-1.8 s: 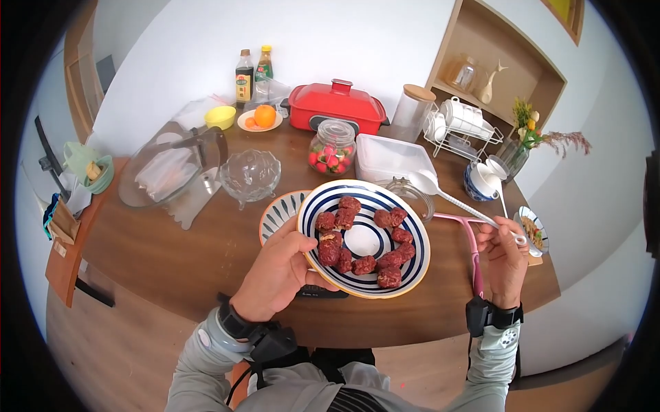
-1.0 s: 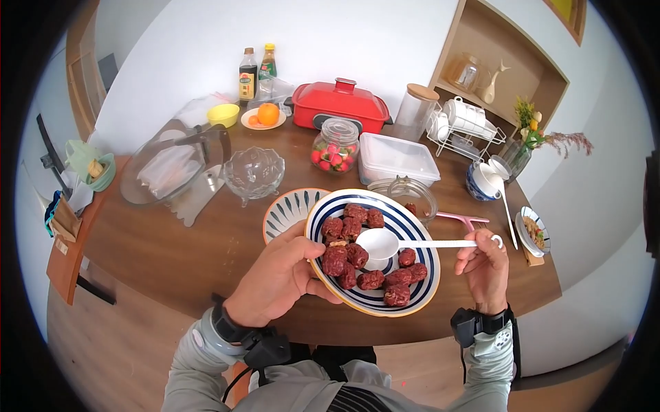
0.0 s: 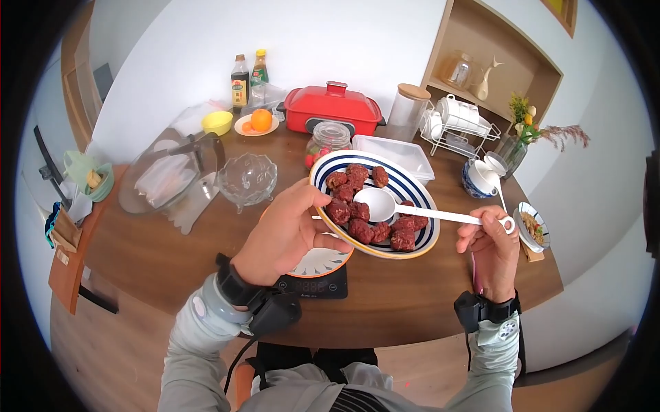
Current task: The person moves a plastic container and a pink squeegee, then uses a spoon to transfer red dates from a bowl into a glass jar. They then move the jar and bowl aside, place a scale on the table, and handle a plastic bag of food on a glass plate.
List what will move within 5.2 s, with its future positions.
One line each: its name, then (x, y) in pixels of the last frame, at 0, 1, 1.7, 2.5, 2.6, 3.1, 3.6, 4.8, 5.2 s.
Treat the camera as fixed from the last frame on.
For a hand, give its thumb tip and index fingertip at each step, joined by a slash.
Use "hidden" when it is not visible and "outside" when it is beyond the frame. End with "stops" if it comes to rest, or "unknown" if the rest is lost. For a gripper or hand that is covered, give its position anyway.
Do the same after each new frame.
blue-striped ceramic bowl: (374, 205) (381, 182) (381, 180) (364, 173) (363, 172) (351, 174) (357, 176) (362, 172) (357, 173)
long white plastic spoon: (433, 213) (423, 186) (432, 181) (444, 176) (448, 176) (472, 176) (453, 186) (441, 197) (452, 187)
portion of red dates: (371, 211) (379, 187) (379, 185) (370, 181) (370, 180) (363, 182) (368, 183) (364, 176) (361, 177)
left hand: (325, 194)/(343, 184) (340, 166)/(357, 166) (337, 159)/(355, 163) (324, 138)/(342, 145) (322, 138)/(340, 144) (310, 141)/(329, 148) (316, 144)/(335, 150) (321, 149)/(338, 155) (313, 151)/(331, 157)
right hand: (491, 212)/(475, 215) (474, 187)/(460, 190) (481, 187)/(466, 186) (473, 182)/(465, 180) (478, 183)/(469, 181) (504, 179)/(496, 177) (487, 186)/(476, 187) (482, 202)/(470, 201) (497, 199)/(486, 195)

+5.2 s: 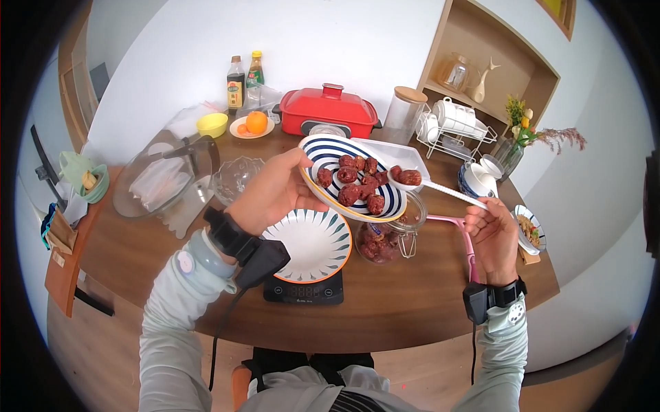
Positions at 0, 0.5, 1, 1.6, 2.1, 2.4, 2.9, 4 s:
blue-striped ceramic bowl: (353, 178) (346, 181) (363, 185) (342, 184) (355, 185) (364, 189) (342, 183) (352, 181)
long white plastic spoon: (449, 192) (457, 196) (441, 203) (451, 213) (433, 204) (428, 199) (451, 215) (444, 195)
portion of red dates: (357, 182) (353, 185) (364, 189) (347, 189) (357, 189) (369, 194) (358, 186) (363, 184)
left hand: (309, 156)/(327, 161) (301, 159)/(320, 162) (318, 156)/(338, 162) (296, 159)/(316, 165) (313, 156)/(333, 163) (321, 161)/(341, 165) (296, 158)/(316, 163) (311, 154)/(328, 160)
right hand: (495, 203)/(483, 200) (481, 209)/(472, 205) (481, 208)/(469, 207) (482, 219)/(473, 215) (471, 211)/(457, 210) (474, 205)/(460, 204) (480, 219)/(473, 217) (476, 205)/(468, 200)

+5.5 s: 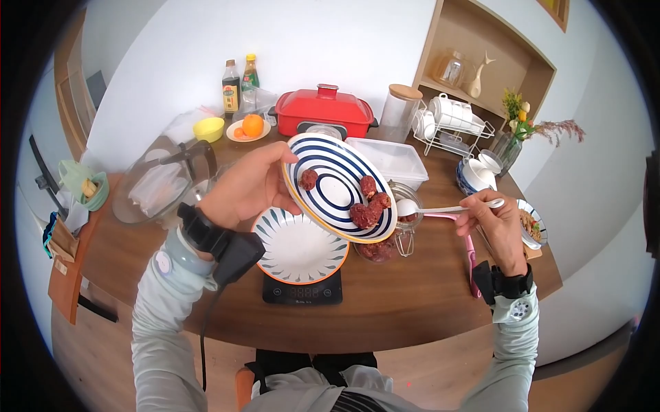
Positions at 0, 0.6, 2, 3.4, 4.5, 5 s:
blue-striped ceramic bowl: (339, 188) (330, 183) (344, 183) (352, 184) (349, 171) (353, 162)
long white plastic spoon: (449, 209) (445, 196) (449, 190) (424, 195) (463, 195) (448, 202)
portion of red dates: (366, 205) (359, 200) (368, 206) (382, 209) (396, 205) (396, 210)
left hand: (295, 153)/(314, 161) (282, 148)/(303, 152) (300, 150)/(317, 156) (309, 154)/(325, 159) (319, 130)/(327, 140) (330, 123)/(335, 132)
right hand: (478, 194)/(468, 202) (465, 170)/(457, 186) (493, 185)/(475, 189) (475, 187)/(456, 191) (505, 188)/(488, 191) (488, 198)/(471, 202)

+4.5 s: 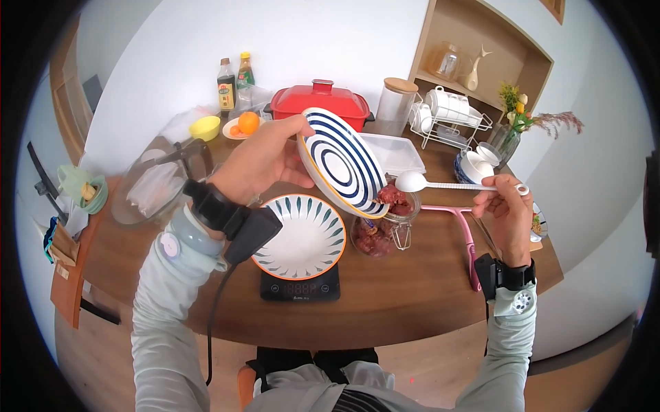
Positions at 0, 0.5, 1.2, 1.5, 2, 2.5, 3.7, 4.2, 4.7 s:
blue-striped ceramic bowl: (342, 164) (346, 155) (325, 155) (317, 159) (312, 168) (311, 184) (238, 281) (186, 261) (193, 252)
long white plastic spoon: (460, 186) (444, 194) (468, 194) (451, 209) (459, 202) (462, 194) (255, 304) (197, 272) (199, 267)
left hand: (312, 124)/(320, 134) (322, 116)/(328, 126) (282, 135)/(300, 137) (271, 143)/(290, 142) (258, 157)/(281, 154) (256, 177)/(279, 175) (177, 291)/(193, 269) (150, 270)/(161, 262) (156, 250)/(165, 252)
right hand: (502, 178)/(485, 181) (485, 189)/(468, 193) (510, 192)/(491, 197) (490, 204)/(473, 210) (501, 192)/(480, 199) (501, 195)/(481, 197) (426, 290)/(412, 256) (414, 177)/(407, 175) (408, 188)/(411, 196)

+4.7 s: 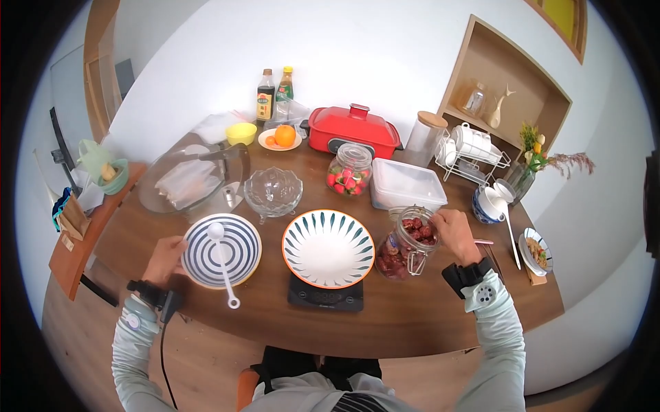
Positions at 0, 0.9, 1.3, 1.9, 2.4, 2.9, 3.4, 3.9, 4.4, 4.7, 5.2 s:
long white plastic spoon: (224, 266) (219, 242) stops
round glass jar lid: (403, 213) (419, 211) (441, 182) (439, 219) (443, 218) (439, 227) (436, 229) (438, 225) (437, 224) (438, 226) (439, 229)
left hand: (184, 242)/(192, 245) (352, 256)/(348, 229) (413, 226)/(407, 238) (419, 210)/(419, 200) (430, 217)/(423, 206) (424, 239)/(429, 219) unknown
right hand: (435, 215)/(435, 223) (426, 210)/(422, 210) (444, 188)/(445, 177) (440, 265)/(435, 226) (426, 267)/(452, 207) (427, 277)/(442, 218) (420, 281)/(434, 228) (425, 260)/(436, 228) (429, 260)/(432, 250) (426, 275)/(428, 268) (417, 282)/(423, 276)

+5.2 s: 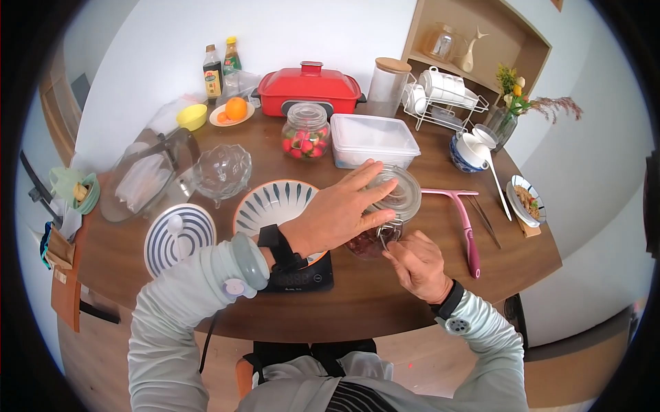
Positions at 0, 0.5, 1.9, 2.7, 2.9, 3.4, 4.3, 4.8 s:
glass jar with wire clasp: (379, 221) (379, 221) (379, 221) (373, 218) (376, 216) (375, 184) (250, 100) (259, 116)
round glass jar lid: (393, 194) (392, 196) (393, 196) (384, 190) (384, 186) (383, 142) (238, 71) (255, 91)
portion of red dates: hidden hidden hidden (368, 221) (370, 222) (366, 190) (240, 100) (250, 115)
left hand: (390, 219)/(392, 183) (390, 221)/(393, 183) (389, 233)/(396, 182) (329, 240)/(326, 180) (288, 252)/(284, 188) (286, 224)/(281, 179) (228, 94)/(228, 88) (227, 107)/(220, 95)
right hand: (387, 254)/(391, 247) (384, 257)/(388, 249) (379, 248)/(385, 260) (371, 215)/(393, 164) (364, 218)/(389, 162) (366, 171)/(387, 122) (227, 87)/(248, 61) (245, 102)/(260, 87)

